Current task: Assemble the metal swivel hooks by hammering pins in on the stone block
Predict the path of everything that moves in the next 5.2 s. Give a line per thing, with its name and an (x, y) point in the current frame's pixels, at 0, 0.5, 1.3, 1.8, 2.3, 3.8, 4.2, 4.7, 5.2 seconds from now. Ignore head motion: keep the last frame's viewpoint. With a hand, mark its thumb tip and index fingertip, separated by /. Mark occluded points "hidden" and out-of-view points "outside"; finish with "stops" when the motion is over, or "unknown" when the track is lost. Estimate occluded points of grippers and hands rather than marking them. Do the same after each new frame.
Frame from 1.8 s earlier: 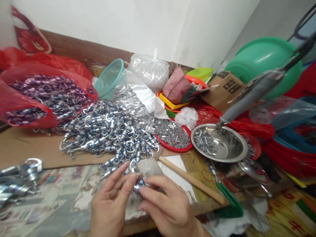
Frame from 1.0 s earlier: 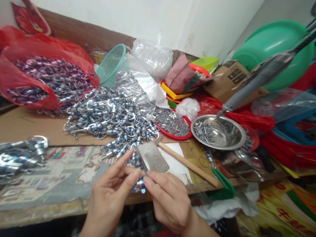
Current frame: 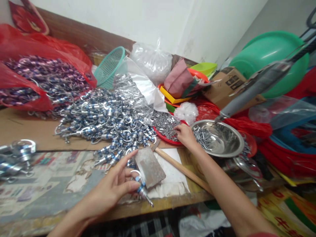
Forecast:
wooden-handled hammer: (181, 168) (181, 168) (181, 168) (178, 165) (188, 191) (185, 172) stops
blue-banded metal swivel hook: (142, 189) (142, 184) (140, 183) (142, 185) (142, 185) (144, 175) (147, 179) (145, 185) (145, 184)
left hand: (142, 180)/(138, 152) (141, 176)/(135, 148) (141, 175)/(136, 149) (141, 176)/(135, 151) (141, 178)/(134, 150) (141, 176)/(143, 163) (141, 177)/(146, 178) (142, 183)/(145, 184) (143, 177)/(135, 152)
right hand: (176, 132)/(172, 131) (147, 164)/(143, 168) (149, 190)/(138, 186) (171, 163)/(170, 158) (179, 190)/(162, 172) (147, 170)/(141, 168) (149, 185)/(144, 173) (152, 189)/(143, 183) (174, 131)/(170, 127)

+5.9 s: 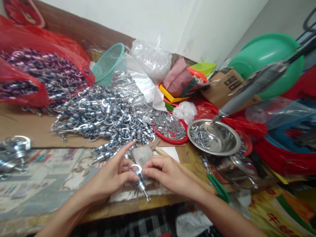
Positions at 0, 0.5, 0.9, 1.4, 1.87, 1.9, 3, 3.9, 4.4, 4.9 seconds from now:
wooden-handled hammer: (184, 169) (184, 169) (182, 166) (188, 195) (179, 171) stops
left hand: (139, 175)/(134, 144) (139, 176)/(133, 143) (138, 176)/(133, 144) (139, 175)/(132, 143) (138, 174)/(139, 176) (138, 174)/(139, 176) (138, 180)/(145, 177) (142, 189)/(142, 169) (142, 180)/(138, 152) (138, 179)/(137, 148)
right hand: (146, 169)/(145, 174) (156, 157)/(151, 155) (175, 166)/(173, 156) (181, 191)/(165, 175) (170, 140)/(166, 138) (170, 137)/(167, 135) (147, 178)/(142, 173) (151, 190)/(141, 186) (171, 135)/(167, 129) (174, 134)/(170, 130)

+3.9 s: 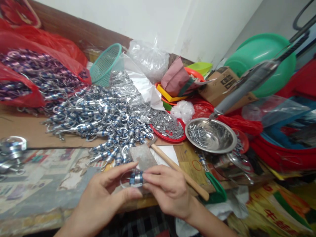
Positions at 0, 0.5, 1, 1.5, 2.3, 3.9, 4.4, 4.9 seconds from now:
wooden-handled hammer: (177, 169) (177, 169) (177, 169) (177, 169) (177, 169) (173, 162) (180, 168) (180, 168)
blue-banded metal swivel hook: (137, 178) (139, 180) (138, 177) (138, 178) (137, 178) hidden (1, 179) (1, 179)
blue-banded metal swivel hook: hidden hidden hidden hidden hidden (103, 151) (98, 153) (125, 163)
left hand: (140, 186)/(140, 167) (139, 177)/(136, 151) (136, 176)/(135, 147) stops
right hand: (148, 187)/(138, 183) (169, 134)/(165, 129) (172, 133)/(168, 130) (171, 130)/(167, 129) (140, 160)/(134, 160) (169, 155)/(166, 150) (167, 133)/(165, 133) (163, 131)/(161, 130)

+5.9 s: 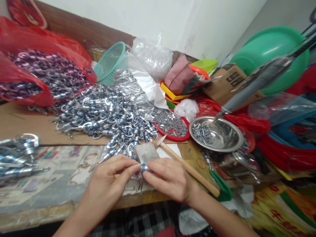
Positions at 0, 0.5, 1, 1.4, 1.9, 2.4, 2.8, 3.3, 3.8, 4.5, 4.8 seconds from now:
wooden-handled hammer: (186, 166) (186, 166) (186, 166) (186, 166) (186, 166) (186, 166) (186, 166) (186, 166) (183, 167) (187, 179) (184, 165)
blue-banded metal swivel hook: (144, 167) (142, 174) (143, 169) (144, 177) (142, 176) (143, 177) (142, 172) (144, 177) stops
left hand: (138, 167)/(141, 172) (137, 170)/(143, 174) (143, 170)/(138, 152) (143, 168)/(141, 149) (142, 170)/(141, 146) (141, 169)/(141, 147) (141, 172)/(142, 149) (143, 172)/(144, 168) (143, 171)/(136, 161) (142, 172)/(134, 158) (143, 171)/(141, 162)
right hand: (152, 178)/(145, 176) (154, 181)/(142, 179) (152, 161)/(148, 161) (176, 132)/(171, 132) (156, 151)/(153, 152) (146, 169)/(140, 172) (143, 180)/(144, 181) (160, 165)/(154, 158) (173, 161)/(171, 155) (184, 185)/(166, 169) (171, 159)/(166, 148)

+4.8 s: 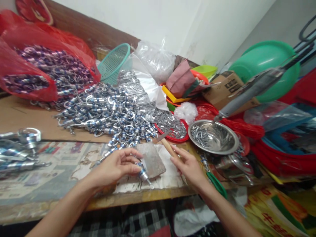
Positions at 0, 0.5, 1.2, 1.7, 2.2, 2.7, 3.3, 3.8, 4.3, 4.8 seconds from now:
blue-banded metal swivel hook: (143, 174) (148, 168) (149, 169) (148, 168) (151, 170) (146, 167) (145, 176) stops
left hand: (144, 169)/(142, 161) (143, 167)/(148, 167) (145, 169)/(148, 161) (145, 170)/(148, 168) (146, 168)/(150, 169) (147, 165)/(136, 145) (146, 173)/(141, 146) stops
right hand: (171, 159)/(166, 148) (170, 129)/(170, 126) (153, 164)/(153, 155) (156, 175)/(152, 171) (159, 171)/(151, 169) (170, 131)/(167, 128) (173, 127)/(169, 126) (148, 171)/(140, 169) (160, 171)/(148, 162) (181, 166)/(178, 153)

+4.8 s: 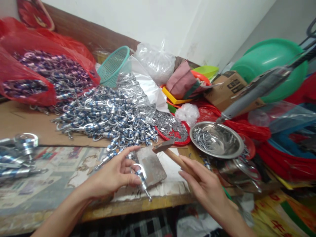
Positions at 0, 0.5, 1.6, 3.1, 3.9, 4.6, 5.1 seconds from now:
wooden-handled hammer: (192, 172) (188, 189) (183, 170) stops
blue-banded metal swivel hook: (143, 183) (143, 184) (149, 175) (147, 174) (145, 179) (142, 180) (142, 180)
left hand: (143, 181)/(139, 149) (143, 180)/(140, 149) (144, 170)/(148, 173) (143, 174)/(143, 179) (145, 172)/(140, 158) (141, 175)/(136, 158) (141, 177)/(136, 159)
right hand: (183, 171)/(179, 158) (179, 184)/(168, 166) (167, 125)/(165, 124) (157, 188)/(146, 184) (174, 130)/(167, 128) (150, 164)/(144, 164) (138, 169)/(135, 170)

